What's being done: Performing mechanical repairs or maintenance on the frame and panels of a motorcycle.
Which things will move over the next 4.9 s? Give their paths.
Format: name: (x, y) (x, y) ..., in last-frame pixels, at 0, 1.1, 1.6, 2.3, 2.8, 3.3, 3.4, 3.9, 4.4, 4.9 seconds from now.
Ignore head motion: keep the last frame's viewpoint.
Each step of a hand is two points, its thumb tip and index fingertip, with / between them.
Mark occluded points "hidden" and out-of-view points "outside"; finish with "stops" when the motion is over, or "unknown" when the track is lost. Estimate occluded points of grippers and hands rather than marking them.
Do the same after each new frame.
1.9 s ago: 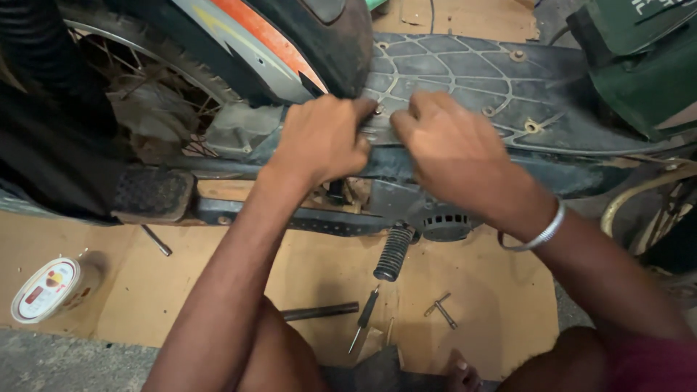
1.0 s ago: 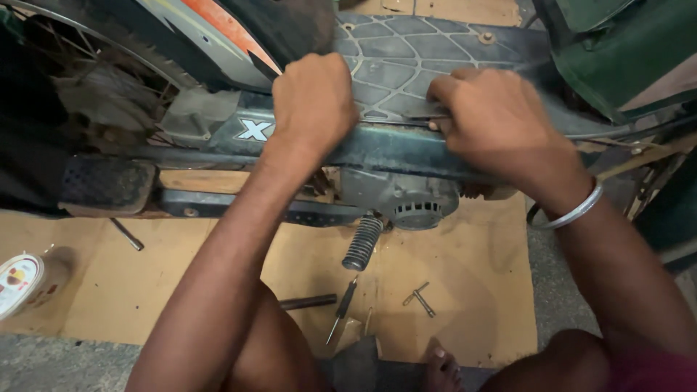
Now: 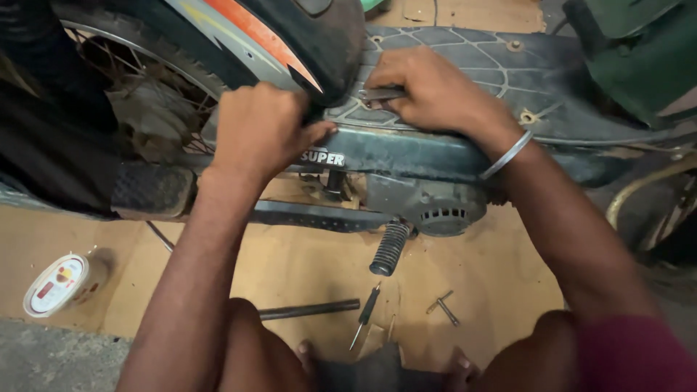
flat steel open-ended spanner: (412, 94) (409, 94) (403, 110) (398, 102) (404, 82) (394, 96) (396, 97) (428, 108) (443, 116) (434, 116)
left hand: (330, 128)/(296, 118) (343, 125)/(313, 116) (341, 126)/(314, 118) (339, 128)/(314, 117) (337, 126)/(313, 116) (342, 124)/(335, 117) (343, 126)/(335, 118) (344, 129)/(339, 122) (350, 132)/(353, 109) (358, 127)/(355, 113)
right hand: (389, 107)/(370, 91) (384, 108)/(372, 87) (382, 100)/(376, 89) (376, 110)/(377, 89) (368, 98)/(380, 80) (376, 102)/(364, 86) (379, 99)/(370, 87) (395, 144)/(391, 105) (407, 147)/(401, 116) (410, 126)/(393, 114)

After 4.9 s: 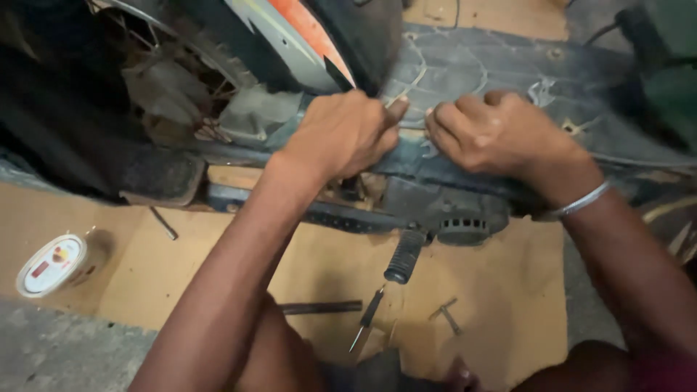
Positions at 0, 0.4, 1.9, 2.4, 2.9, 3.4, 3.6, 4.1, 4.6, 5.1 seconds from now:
flat steel open-ended spanner: (485, 120) (479, 110) (439, 104) (450, 91) (443, 93) (443, 98) (443, 100) (477, 101) stops
left hand: (402, 124)/(398, 108) (394, 135)/(405, 115) (389, 143)/(385, 136) (384, 151)/(387, 132) (383, 149)/(396, 125) (385, 152)/(383, 137) (390, 148)/(385, 135) (415, 90)/(395, 98) (408, 100)/(403, 99) (399, 102)/(400, 98)
right hand: (457, 128)/(440, 114) (454, 135)/(461, 94) (421, 98)/(419, 84) (423, 99)/(416, 86) (424, 97)/(418, 83) (419, 104)/(429, 76) (418, 102)/(442, 77) (461, 102)/(468, 81) (461, 98)/(460, 76) (486, 105)/(457, 91)

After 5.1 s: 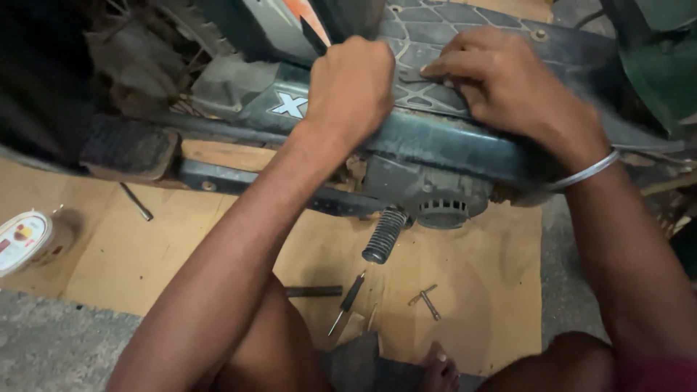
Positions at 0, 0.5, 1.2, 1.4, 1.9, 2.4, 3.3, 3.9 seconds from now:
flat steel open-ended spanner: (444, 78) (441, 66) (420, 49) (405, 46) (399, 40) (402, 39) (403, 113) (385, 132)
left hand: (370, 81)/(371, 78) (373, 81)/(381, 76) (380, 89)/(382, 87) (380, 83)/(373, 88) (366, 88)/(368, 87) (377, 83)/(386, 71) (363, 94)/(382, 78) (354, 98)/(385, 72)
right hand: (456, 83)/(427, 68) (444, 70)/(417, 66) (433, 63)/(403, 58) (422, 52)/(396, 33) (389, 40)/outside (393, 42)/(410, 16) (398, 130)/(427, 124) (392, 157)/(392, 131)

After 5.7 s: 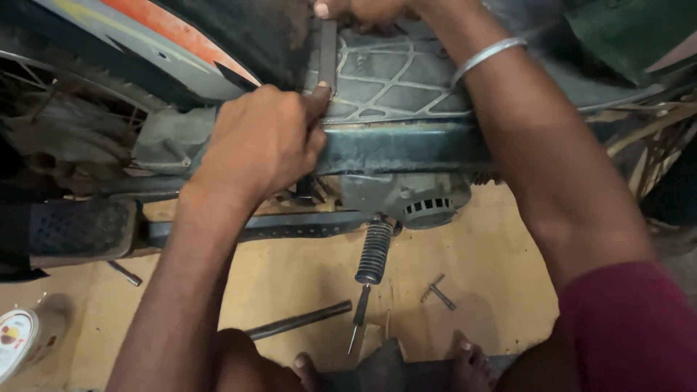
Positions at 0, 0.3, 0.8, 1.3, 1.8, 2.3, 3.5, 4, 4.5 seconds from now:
flat steel open-ended spanner: hidden (338, 42) (330, 41) (344, 28) (367, 40) (393, 89) (295, 156) (277, 120) (290, 183)
small hex bolt: hidden hidden hidden hidden hidden hidden (310, 106) (322, 98) (324, 100)
left hand: (321, 125)/(326, 102) (324, 121)/(317, 109) (326, 129)/(316, 116) (318, 134)/(323, 95) (331, 155)/(322, 101) (318, 154)/(327, 105) (230, 124)/(271, 101) (220, 133)/(204, 128) (260, 139)/(274, 109)

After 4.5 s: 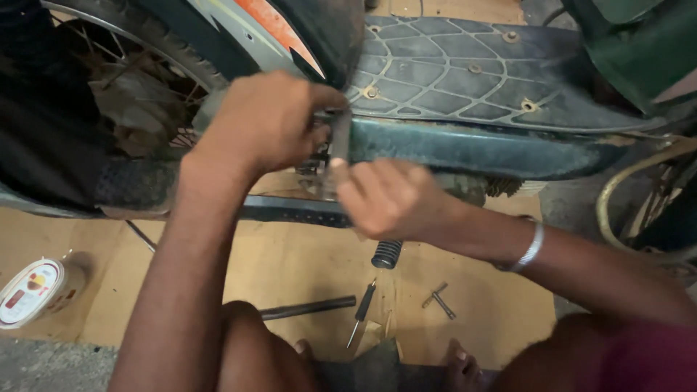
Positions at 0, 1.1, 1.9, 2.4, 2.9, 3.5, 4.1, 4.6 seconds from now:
flat steel open-ended spanner: (339, 150) (414, 60) (381, 57) (398, 64) (416, 94) (394, 126) (342, 93) (342, 169)
small hex bolt: (370, 93) (370, 93) (370, 93) (371, 93) (368, 96) (362, 91) (363, 87) (349, 87)
left hand: (314, 114)/(330, 90) (357, 123)/(343, 125) (351, 125)/(343, 122) (346, 134)/(342, 128) (346, 124)/(343, 123) (339, 124)/(342, 119) (298, 67)/(294, 59) (309, 91)/(321, 81)
right hand: (351, 175)/(346, 160) (444, 23)/(447, 18) (386, 22)/(393, 40) (403, 44)/(418, 35) (440, 107)/(460, 73) (441, 155)/(427, 133) (274, 156)/(264, 129) (346, 176)/(367, 178)

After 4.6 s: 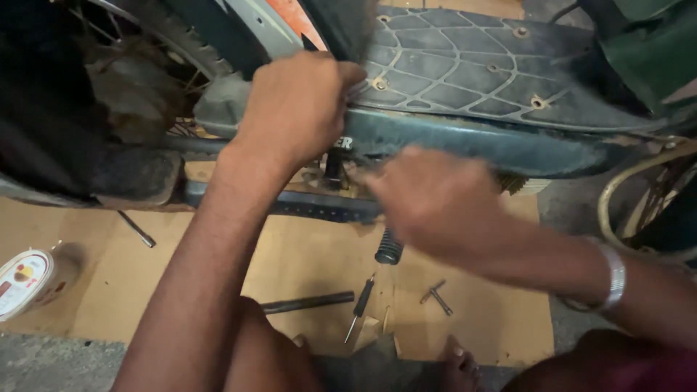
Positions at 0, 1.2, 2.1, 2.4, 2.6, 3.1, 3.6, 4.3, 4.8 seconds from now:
flat steel open-ended spanner: (376, 171) (427, 63) (439, 90) (433, 116) (405, 133) (348, 100) (443, 109) (426, 64) (413, 66)
left hand: (339, 90)/(350, 79) (388, 124)/(380, 114) (379, 124)/(366, 127) (372, 109)/(360, 122) (342, 112)/(355, 109) (335, 75)/(339, 59) (347, 94)/(359, 77) (359, 112)/(376, 97) (374, 128)/(373, 106)
right hand: (380, 178)/(401, 181) (454, 20)/(445, 20) (459, 122)/(476, 82) (463, 140)/(472, 119) (435, 157)/(434, 131) (301, 143)/(294, 132) (447, 92)/(454, 89) (451, 26)/(449, 33) (427, 43)/(426, 32)

